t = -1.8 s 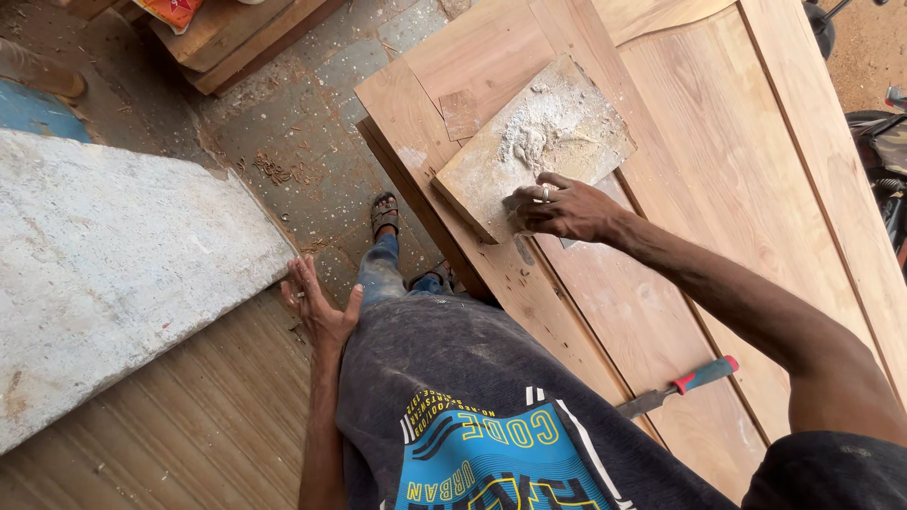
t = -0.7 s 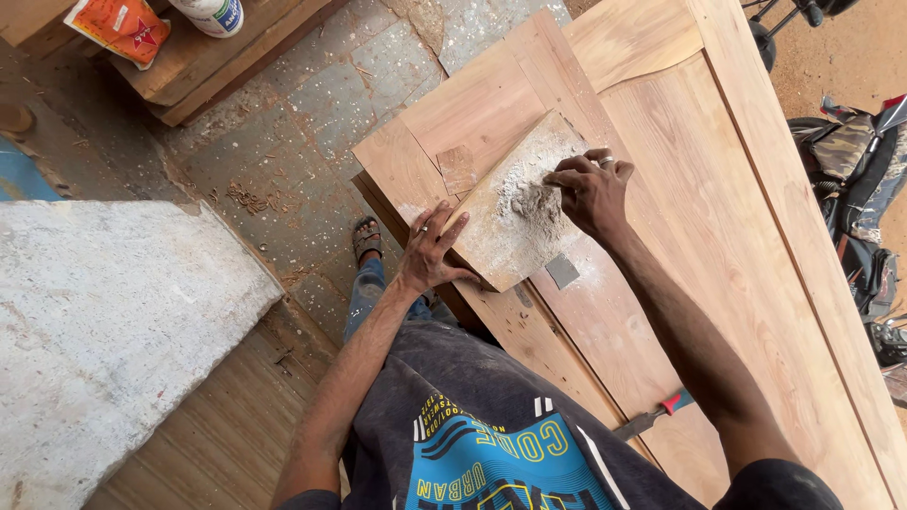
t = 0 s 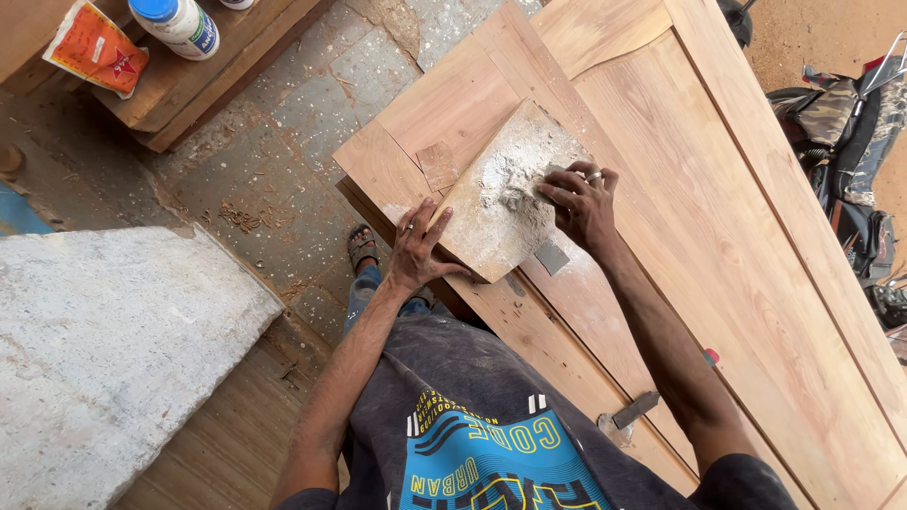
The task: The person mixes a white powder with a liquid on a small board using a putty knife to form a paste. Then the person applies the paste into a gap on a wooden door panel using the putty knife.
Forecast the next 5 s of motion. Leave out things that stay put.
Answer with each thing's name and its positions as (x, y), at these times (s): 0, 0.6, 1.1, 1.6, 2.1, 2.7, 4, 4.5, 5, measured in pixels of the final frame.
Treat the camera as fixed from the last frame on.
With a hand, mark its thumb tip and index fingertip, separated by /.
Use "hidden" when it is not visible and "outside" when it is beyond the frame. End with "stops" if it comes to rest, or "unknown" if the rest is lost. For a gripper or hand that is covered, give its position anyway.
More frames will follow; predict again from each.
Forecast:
small flat metal putty knife: (540, 191) (525, 180) (494, 184) (539, 192) (541, 180) (544, 167) (518, 191) (528, 214) (531, 170)
right hand: (548, 197)/(537, 195) (529, 164)/(523, 170) (500, 170)/(489, 177) (551, 185)/(542, 187) (486, 187)/(480, 191) (556, 161)/(543, 160) (534, 196)/(521, 191) (539, 221)/(526, 207) (541, 170)/(530, 165)

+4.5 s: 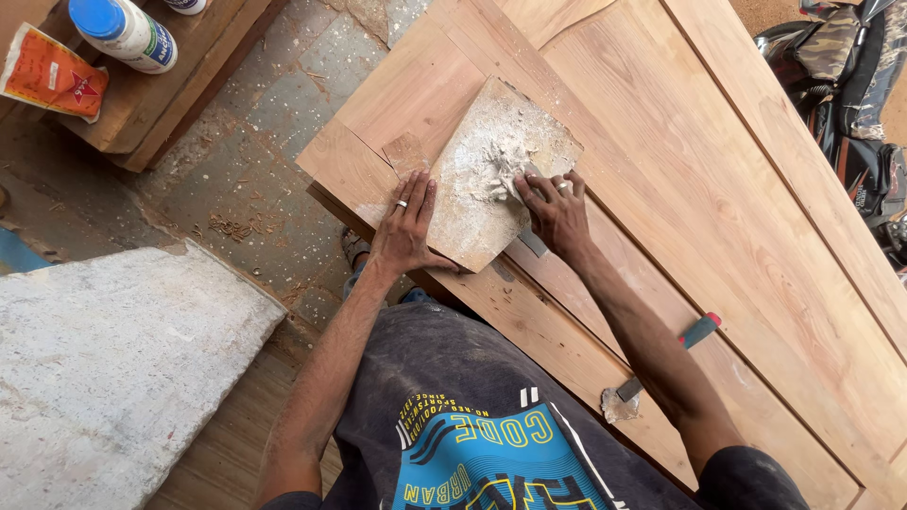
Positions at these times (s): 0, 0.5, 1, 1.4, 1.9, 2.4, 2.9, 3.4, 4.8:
small flat metal putty knife: (516, 187) (515, 139) (515, 162) (514, 197) (509, 163) (512, 164) (526, 165) (501, 182) (480, 151)
left hand: (455, 276)/(431, 180) (453, 276)/(427, 181) (451, 267)/(423, 176) (453, 263)/(423, 174) (451, 267)/(426, 174) (454, 264)/(431, 170) (453, 267)/(426, 173) (439, 258)/(407, 167) (427, 254)/(396, 164)
right hand: (528, 193)/(512, 180) (525, 138)/(512, 134) (531, 168)/(531, 177) (527, 189)/(531, 195) (522, 173)/(516, 158) (516, 192)/(501, 194) (539, 167)/(526, 164) (517, 188)/(509, 188) (485, 166)/(480, 149)

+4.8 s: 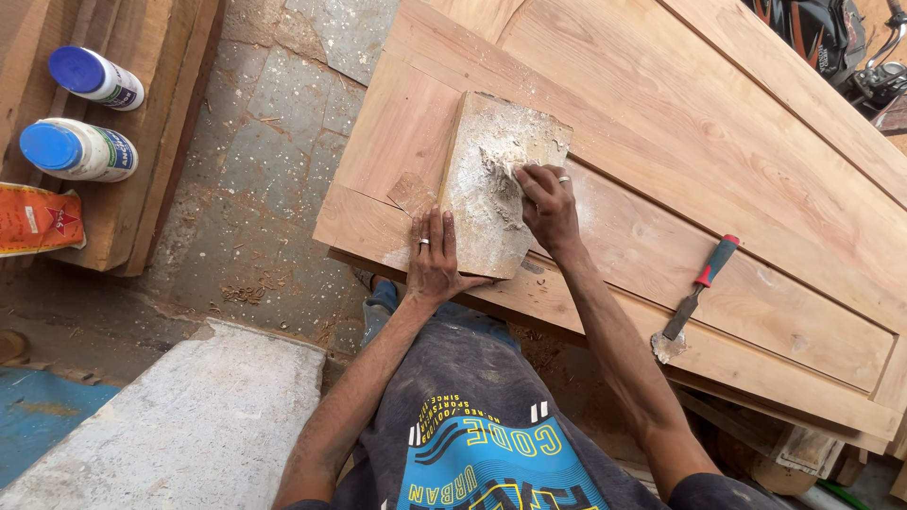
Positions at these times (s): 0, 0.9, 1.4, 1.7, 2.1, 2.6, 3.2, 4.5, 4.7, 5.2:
small flat metal putty knife: (516, 174) (533, 188) (533, 201) (524, 218) (545, 139) (581, 182) (554, 186) (546, 156) (527, 197) (497, 154)
left hand: (493, 282)/(445, 212) (495, 293)/(447, 221) (503, 294)/(457, 223) (505, 292)/(458, 220) (509, 281)/(459, 211) (520, 280)/(476, 200) (517, 279)/(478, 196) (508, 279)/(459, 206) stops
right hand: (524, 187)/(516, 173) (543, 189)/(534, 184) (544, 199)/(543, 200) (536, 219)/(536, 225) (563, 148)/(559, 144) (598, 183)/(580, 186) (570, 185)/(548, 181) (560, 163)/(554, 163) (551, 193)/(541, 194) (515, 153)/(504, 156)

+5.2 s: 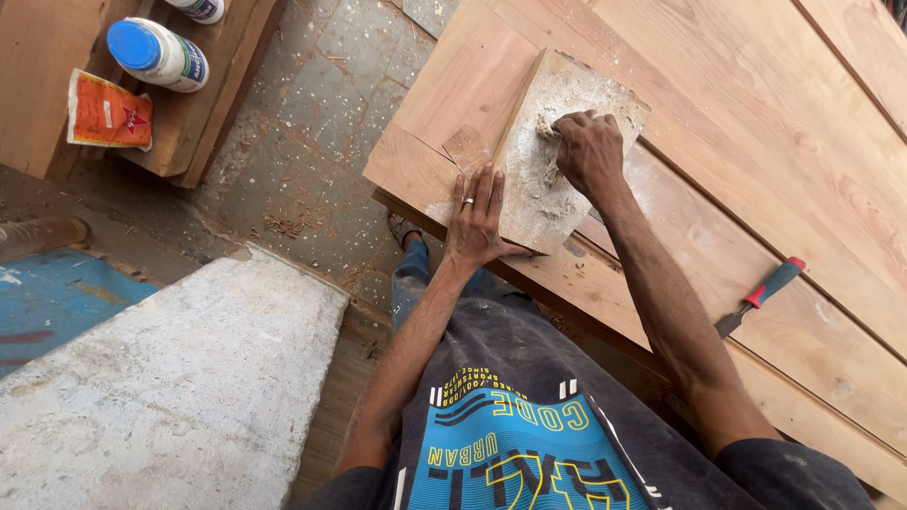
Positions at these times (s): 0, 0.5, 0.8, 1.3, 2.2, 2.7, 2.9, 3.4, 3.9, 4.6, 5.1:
small flat metal putty knife: (551, 132) (588, 148) (578, 145) (599, 156) (608, 130) (592, 188) (613, 137) (585, 163) (574, 162) (557, 180) (585, 133)
right hand: (570, 135)/(558, 135) (608, 146)/(594, 145) (590, 159)/(584, 136) (593, 188)/(581, 190) (632, 133)/(618, 129) (610, 159)/(608, 172) (614, 145)/(607, 153) (601, 179)/(590, 164) (595, 158)/(583, 163) (569, 183)/(572, 183) (584, 168)/(577, 141)

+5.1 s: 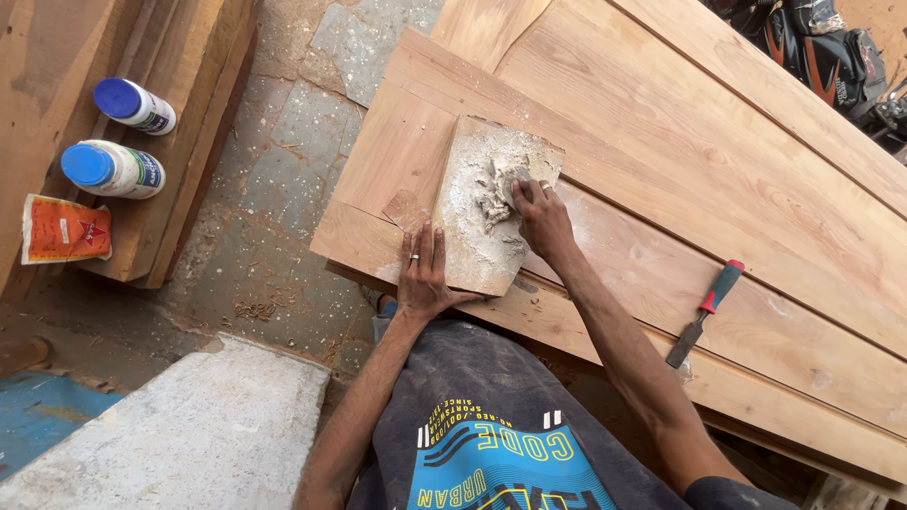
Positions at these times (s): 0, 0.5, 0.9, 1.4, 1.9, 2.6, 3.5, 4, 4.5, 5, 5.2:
small flat metal putty knife: (520, 178) (503, 189) (532, 189) (493, 209) (493, 212) (504, 214) (476, 220) (503, 180) (499, 143) (464, 212) (502, 181)
left hand: (481, 298)/(437, 228) (483, 299)/(441, 224) (482, 305)/(444, 226) (477, 297)/(433, 226) (472, 299)/(426, 227) (474, 307)/(428, 236) (466, 285)/(420, 214) stops
right hand: (525, 209)/(515, 186) (522, 226)/(506, 231) (539, 183)/(528, 185) (506, 220)/(499, 210) (493, 220)/(507, 229) (519, 221)/(517, 223) (492, 213)/(490, 215) (490, 201)/(494, 189) (515, 142)/(507, 141) (477, 208)/(481, 216) (514, 181)/(507, 182)

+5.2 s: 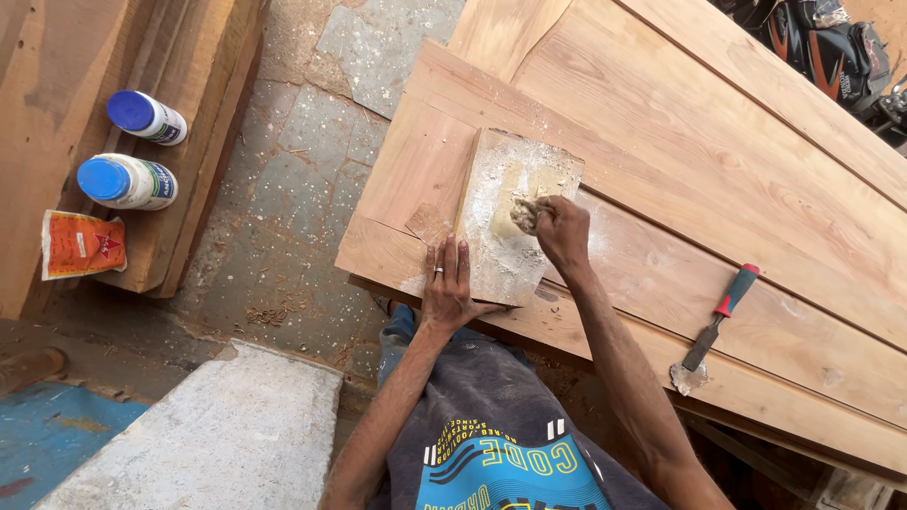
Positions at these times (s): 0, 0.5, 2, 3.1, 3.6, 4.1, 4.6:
small flat metal putty knife: (531, 208) (534, 213) (532, 185) (529, 228) (528, 232) (544, 202) (544, 179)
right hand: (544, 209)/(536, 210) (542, 222)/(535, 224) (547, 210)/(541, 193) (542, 226)/(532, 227) (544, 230)/(539, 224) (551, 199)/(553, 207) (561, 181)/(550, 180)

